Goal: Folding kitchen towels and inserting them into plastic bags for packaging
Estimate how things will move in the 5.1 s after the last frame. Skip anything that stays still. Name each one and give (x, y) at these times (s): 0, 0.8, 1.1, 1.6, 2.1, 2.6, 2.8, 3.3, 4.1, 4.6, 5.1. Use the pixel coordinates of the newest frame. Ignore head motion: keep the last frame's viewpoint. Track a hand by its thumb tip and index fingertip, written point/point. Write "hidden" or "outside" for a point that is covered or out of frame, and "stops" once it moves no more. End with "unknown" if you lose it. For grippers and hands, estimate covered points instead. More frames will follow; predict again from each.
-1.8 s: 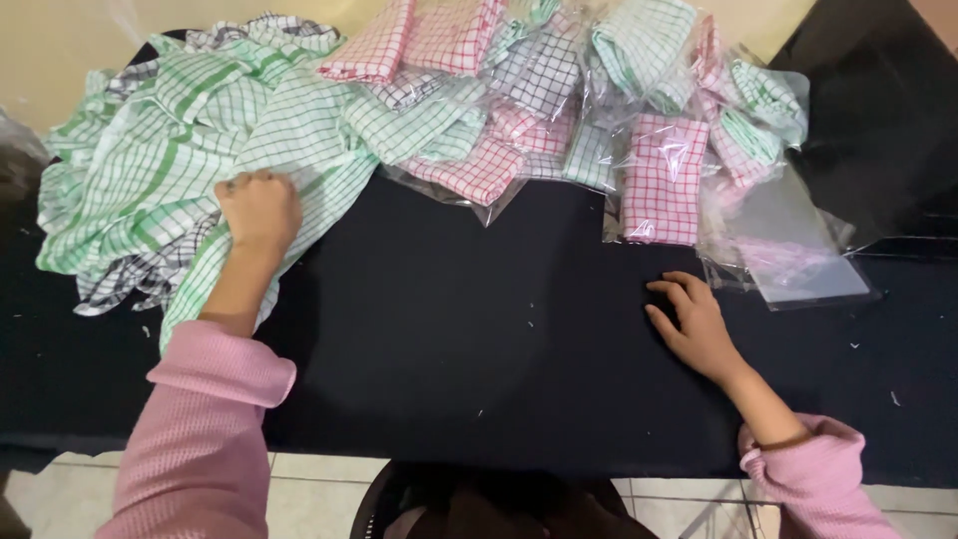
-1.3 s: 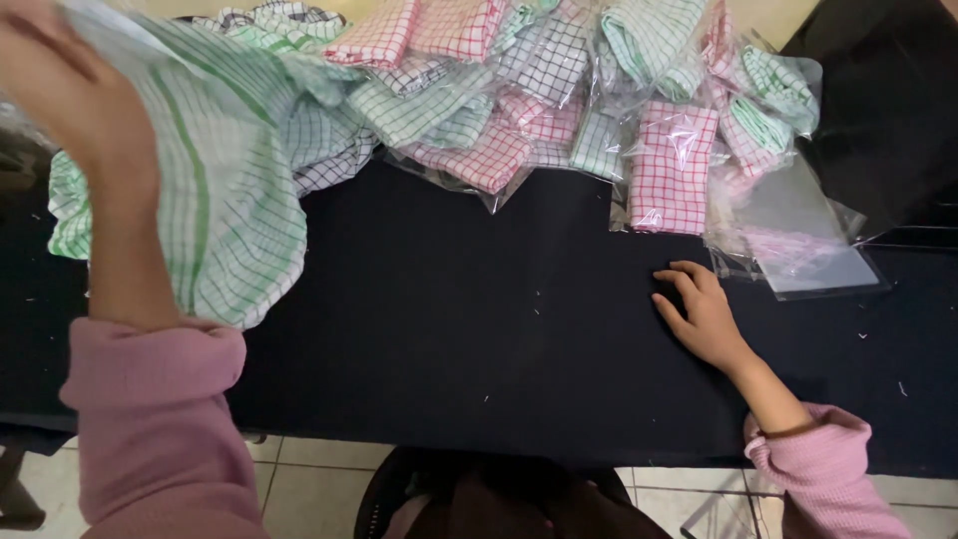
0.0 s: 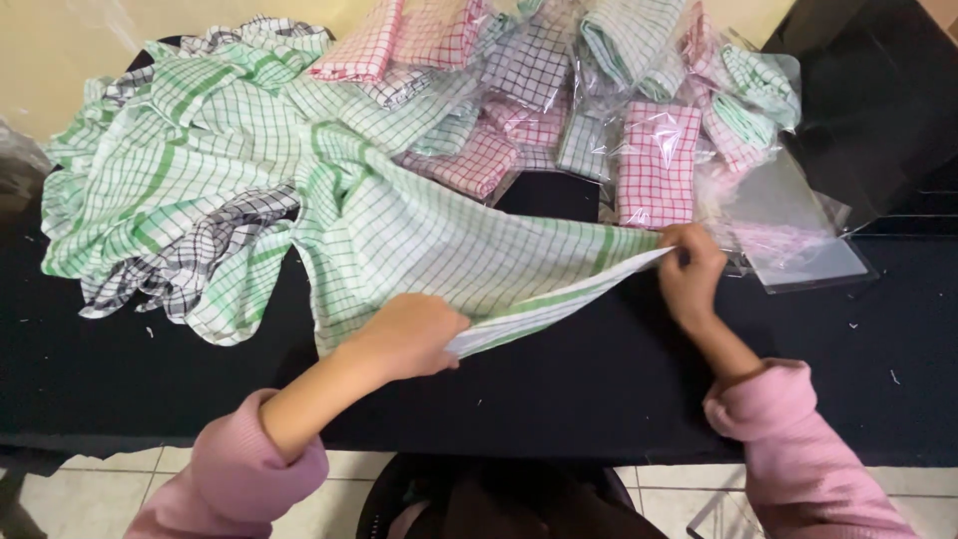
green and white checked towel: (449, 262) (469, 316) (475, 320) (479, 326) (491, 279) (515, 230) (514, 222) (512, 221) (506, 287) (510, 287) (508, 258)
left hand: (451, 365)/(456, 338) (372, 253)/(310, 231) (336, 247)/(316, 246) (368, 244)/(372, 221) (309, 142)/(313, 127) (370, 150)/(344, 111) (411, 265)/(424, 245) (382, 354)/(365, 345) (363, 456)/(316, 438) (338, 369)/(339, 356) (353, 275)/(341, 229)
right hand: (670, 242)/(662, 251) (516, 246)/(522, 220) (580, 275)/(587, 264) (541, 251)/(540, 224) (642, 163)/(650, 157) (711, 151)/(724, 140) (670, 239)/(680, 239) (662, 377)/(680, 381) (749, 464)/(766, 465) (778, 354)/(766, 338) (676, 264)/(679, 247)

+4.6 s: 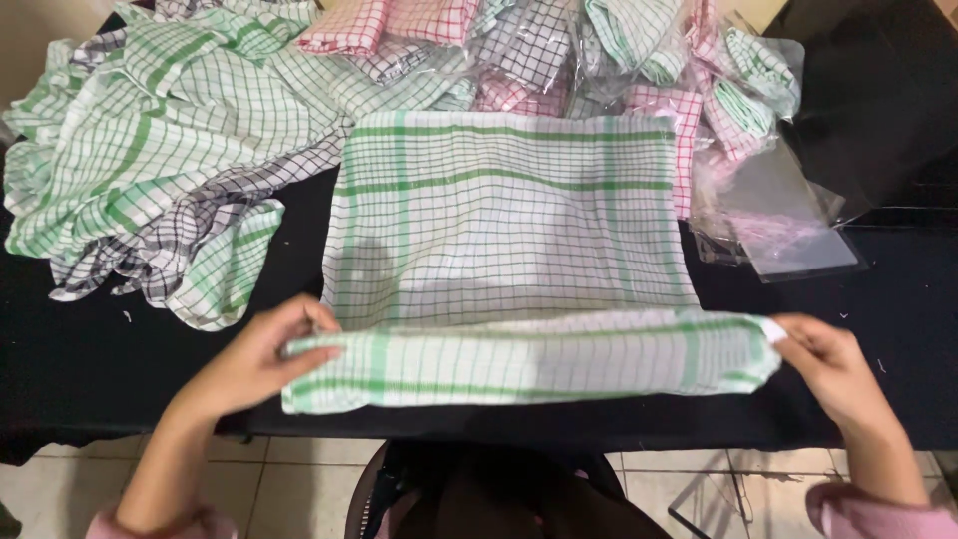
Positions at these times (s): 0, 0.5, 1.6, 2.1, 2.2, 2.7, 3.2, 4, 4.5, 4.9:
green and white checked towel: (512, 273) (507, 243) (505, 238) (508, 237) (507, 243) (507, 248) (507, 248) (502, 245) (504, 283) (506, 299)
left hand: (336, 355)/(337, 341) (348, 258)/(335, 210) (340, 276)/(322, 243) (323, 322)/(305, 297) (314, 333)/(308, 314) (455, 337)/(457, 319) (402, 294)/(394, 247) (394, 147)/(384, 126) (329, 282)/(327, 270) (309, 354)/(328, 340)
right hand: (773, 342)/(762, 326) (674, 252)/(678, 235) (669, 234)/(672, 228) (696, 308)/(712, 283) (699, 313)/(708, 294) (614, 317)/(601, 305) (656, 271)/(644, 237) (633, 146)/(634, 123) (696, 267)/(686, 258) (711, 350)/(686, 339)

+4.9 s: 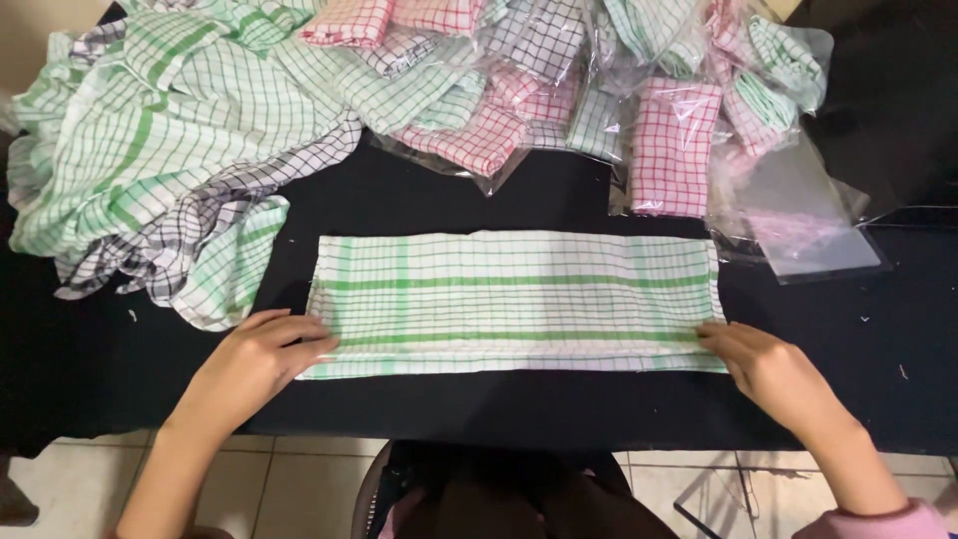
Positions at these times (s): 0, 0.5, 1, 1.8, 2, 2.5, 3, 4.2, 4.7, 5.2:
green and white checked towel: (516, 302) (522, 303) (522, 303) (550, 286) (557, 285) (543, 298) (535, 299) (598, 297) (603, 298) (610, 301)
left hand: (314, 358)/(333, 345) (509, 293)/(510, 257) (392, 272)/(386, 236) (351, 249)/(358, 220) (373, 260)/(371, 222) (362, 323)/(355, 238) (356, 325)/(348, 232) (511, 289)/(519, 256) (516, 351)/(519, 277) (510, 365)/(518, 279)
right hand: (728, 356)/(702, 345) (563, 293)/(558, 256) (658, 266)/(659, 233) (785, 279)/(766, 260) (771, 281)/(762, 257) (727, 329)/(722, 275) (584, 262)/(582, 223) (541, 263)/(554, 231) (574, 270)/(584, 218) (521, 289)/(532, 246)

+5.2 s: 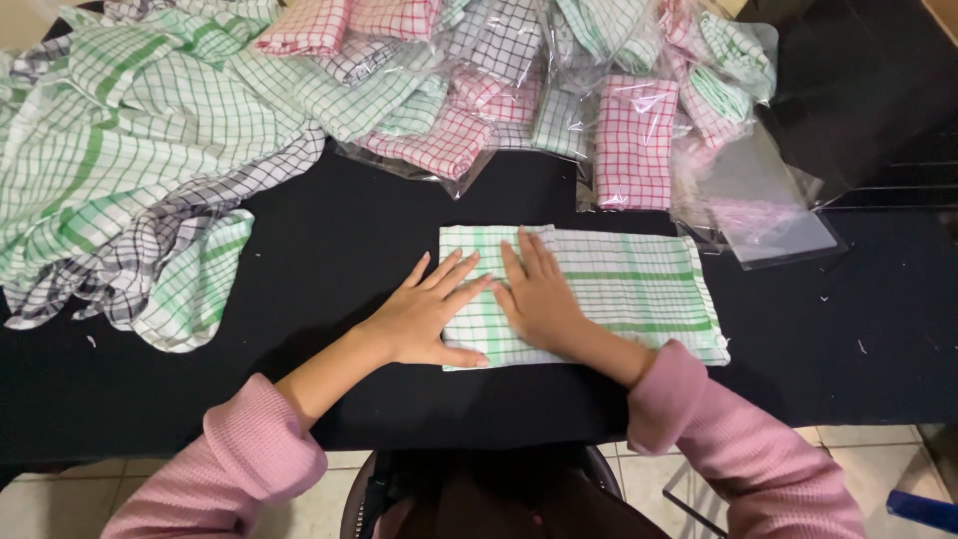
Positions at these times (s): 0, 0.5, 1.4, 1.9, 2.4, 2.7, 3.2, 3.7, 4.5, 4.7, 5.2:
green and white checked towel: (581, 296) (573, 298) (595, 298) (597, 288) (593, 294) (594, 297) (597, 298) (597, 298) (600, 300) (600, 300) (555, 301)
left hand: (486, 366)/(490, 280) (467, 304)/(458, 267) (535, 294)/(535, 224) (556, 265)/(559, 209) (562, 306)/(555, 256) (567, 320)/(554, 262) (572, 334)/(545, 261) (574, 386)/(533, 267) (542, 306)/(522, 253) (537, 310)/(540, 262) (523, 276)/(519, 229)
right hand: (494, 290)/(503, 246) (572, 261)/(575, 229) (566, 236)/(530, 224) (597, 234)/(562, 242) (608, 224)/(564, 235) (579, 262)/(585, 224) (547, 280)/(546, 241) (555, 272)/(573, 228) (553, 261)/(559, 230) (554, 257)/(555, 231) (540, 262)/(524, 244)

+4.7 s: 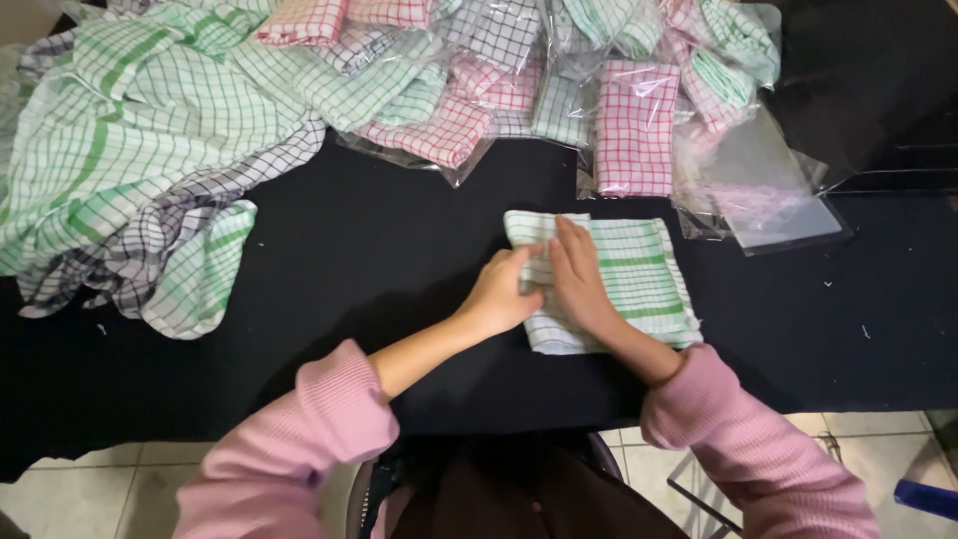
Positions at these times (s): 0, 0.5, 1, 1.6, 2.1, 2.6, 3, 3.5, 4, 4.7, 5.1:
green and white checked towel: (602, 284) (556, 284) (566, 286) (564, 290) (565, 294) (543, 294) stops
clear plastic bag: hidden hidden hidden hidden hidden (742, 168) (741, 168) (743, 170) (739, 173) (589, 150) (498, 227)
left hand: (539, 295)/(542, 248) (523, 260)/(519, 213) (571, 301)/(555, 236) (595, 351)/(596, 301) (576, 396)/(604, 332) (530, 348)/(538, 338) (530, 359)/(532, 319) (513, 310)/(521, 294) (513, 309)/(521, 292) (491, 243)/(535, 284) (492, 249)/(506, 239)
right hand: (555, 243)/(557, 217) (542, 248)/(527, 230) (595, 246)/(567, 243) (584, 242)/(563, 220) (565, 241)/(547, 212) (719, 198)/(731, 187) (706, 198)/(718, 183) (739, 196)/(753, 185) (740, 175)/(761, 175) (580, 268)/(587, 280) (495, 390)/(486, 350)

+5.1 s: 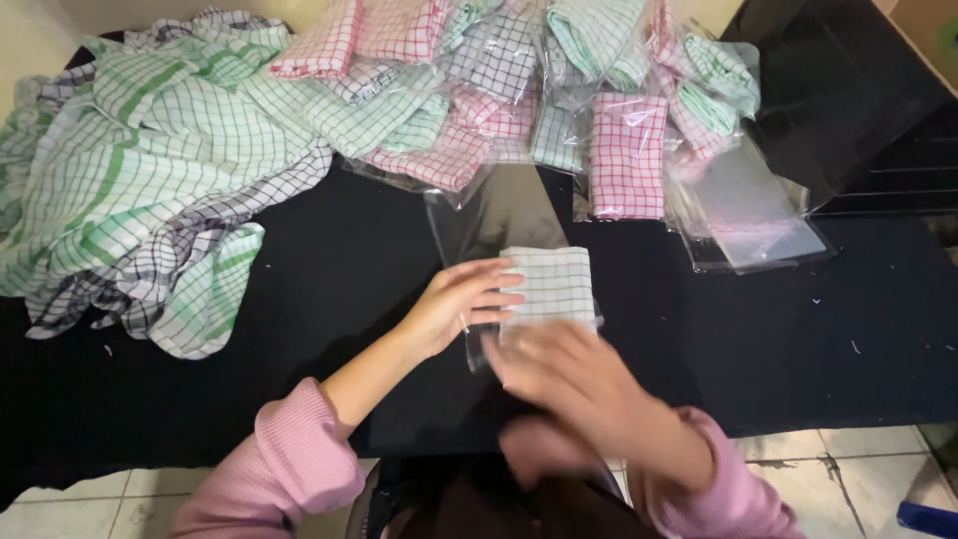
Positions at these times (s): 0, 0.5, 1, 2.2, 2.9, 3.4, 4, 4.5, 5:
clear plastic bag: (506, 252) (485, 244) (483, 244) (481, 241) (504, 241) (490, 233) (454, 211) (454, 224) (470, 230)
left hand: (497, 272)/(510, 263) (481, 257)/(494, 245) (479, 253)/(488, 242) (475, 255)/(489, 243) (484, 266)/(491, 238) (471, 248)/(478, 235) (505, 298)/(468, 210) (497, 277)/(499, 246) (476, 269)/(480, 260)
right hand: (507, 407)/(498, 369) (584, 473)/(612, 428) (599, 512)/(620, 470) (612, 498)/(610, 482) (534, 302)/(531, 272) (524, 293)/(507, 253) (531, 234)/(538, 228) (508, 257)/(502, 259) (510, 265)/(508, 270)

